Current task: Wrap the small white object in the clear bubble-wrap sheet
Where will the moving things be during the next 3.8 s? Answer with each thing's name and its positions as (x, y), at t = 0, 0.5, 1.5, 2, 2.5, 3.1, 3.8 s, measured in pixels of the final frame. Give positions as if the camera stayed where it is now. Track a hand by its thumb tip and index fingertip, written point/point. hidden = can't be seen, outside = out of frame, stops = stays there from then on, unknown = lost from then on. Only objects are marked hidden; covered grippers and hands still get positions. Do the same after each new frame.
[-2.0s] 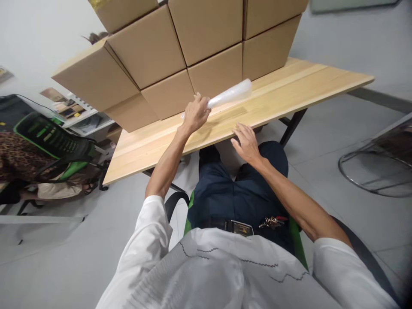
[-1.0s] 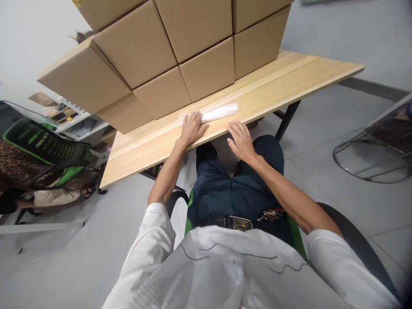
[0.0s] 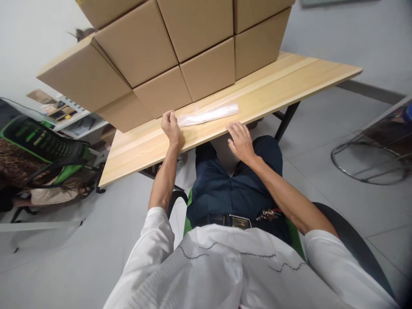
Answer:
left hand: (169, 110)/(173, 114) (198, 123)/(196, 116) (193, 125)/(192, 128) (188, 118)/(188, 123) (172, 110)/(174, 129) (196, 116)/(194, 123) (190, 106)/(187, 113)
right hand: (230, 141)/(223, 126) (228, 138)/(223, 127) (211, 127)/(211, 120) (216, 125)/(216, 114) (223, 125)/(218, 123) stops

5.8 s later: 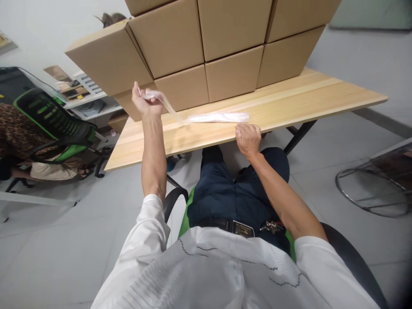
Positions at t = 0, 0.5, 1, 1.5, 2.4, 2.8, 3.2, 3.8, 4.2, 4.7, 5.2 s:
thin translucent plastic strip: (164, 100) (216, 72) (222, 90) (227, 104) (220, 103) (219, 106) (222, 103) (221, 102) (218, 102) (217, 103) (220, 100)
left hand: (132, 88)/(141, 93) (191, 46)/(194, 60) unknown
right hand: (237, 130)/(232, 128) (236, 130)/(231, 128) (237, 130)/(232, 127) (237, 131)/(232, 128) (237, 131)/(231, 128) (240, 130)/(234, 129) (245, 101)/(238, 109) (224, 108)/(224, 108) (228, 110)/(227, 108) (229, 108)/(228, 106) (225, 113)/(225, 115)

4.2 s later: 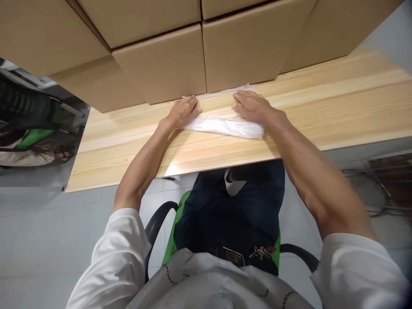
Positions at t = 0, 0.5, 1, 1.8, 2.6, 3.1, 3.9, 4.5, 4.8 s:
clear bubble-wrap sheet: (222, 126) (222, 126) (216, 125) (208, 141) (212, 153) (210, 155) (205, 152) (205, 149) (205, 148)
left hand: (198, 109)/(199, 106) (199, 108)/(197, 106) (197, 115)/(195, 107) (206, 137)/(215, 125) (202, 144)/(218, 132) (200, 143)/(211, 138) (193, 146)/(200, 136) (194, 145)/(206, 128) (196, 141)/(207, 130)
right hand: (231, 105)/(230, 98) (233, 101)/(232, 95) (227, 116)/(226, 114) (220, 141)/(218, 142) (224, 142)/(219, 143) (221, 144)/(218, 140) (215, 144)/(214, 139) (213, 138)/(212, 132) (212, 137)/(211, 130)

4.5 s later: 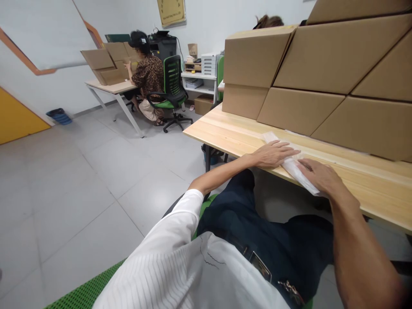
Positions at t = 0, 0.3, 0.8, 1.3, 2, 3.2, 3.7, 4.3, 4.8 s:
clear bubble-wrap sheet: (290, 164) (290, 163) (287, 161) (282, 156) (284, 159) (287, 159) (284, 155) (282, 154) (281, 153)
left hand: (279, 157)/(297, 153) (281, 156)/(295, 155) (277, 154)/(280, 157) (272, 151)/(274, 154) (275, 154)/(282, 156) (281, 151)/(278, 153) (262, 148)/(260, 150) (254, 151)/(262, 147) (250, 148)/(259, 139)
right hand: (298, 164)/(295, 162) (298, 163)/(295, 160) (298, 160)/(294, 161) (296, 160)/(295, 158) (287, 157)/(295, 157) (306, 160)/(309, 162) (309, 161)/(312, 162) (311, 163)/(314, 164) (313, 164)/(317, 166)

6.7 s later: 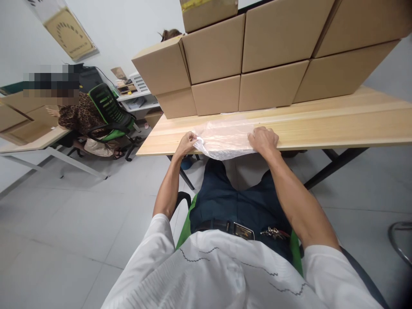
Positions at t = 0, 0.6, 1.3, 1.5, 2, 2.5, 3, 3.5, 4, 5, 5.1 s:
clear bubble-wrap sheet: (224, 141) (224, 143) (225, 143) (224, 142) (223, 138) (231, 134) (234, 135) (235, 136) (235, 136) (231, 135) (231, 135)
small white oval object: (199, 141) (200, 142) (198, 137) (198, 137) (200, 133) (212, 126) stops
left hand: (198, 141)/(194, 140) (195, 144)/(192, 129) (194, 142)/(195, 141) (188, 143)/(193, 143) (194, 139)/(196, 139) (201, 126)/(200, 118) (206, 136)/(202, 128) (200, 139)/(204, 136) (198, 134)/(201, 137) (186, 127)/(185, 143) (184, 126)/(185, 143)
right hand: (250, 133)/(254, 134) (251, 134)/(255, 135) (251, 134)/(255, 135) (251, 133)/(255, 135) (253, 134)/(258, 134) (269, 132)/(275, 133) (269, 132)/(276, 131) (271, 132)/(279, 133) (272, 131)/(278, 133) (273, 131)/(274, 134) (273, 130)/(273, 134)

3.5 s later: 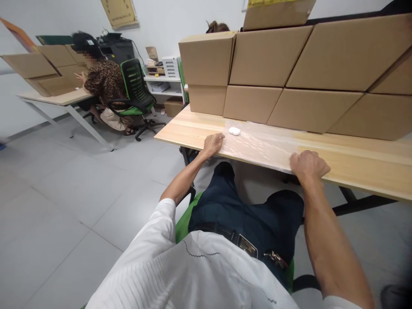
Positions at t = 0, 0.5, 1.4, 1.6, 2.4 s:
left hand: (220, 139)/(224, 137) (220, 133)/(222, 138) (211, 123)/(205, 139) (210, 122)/(205, 139) unknown

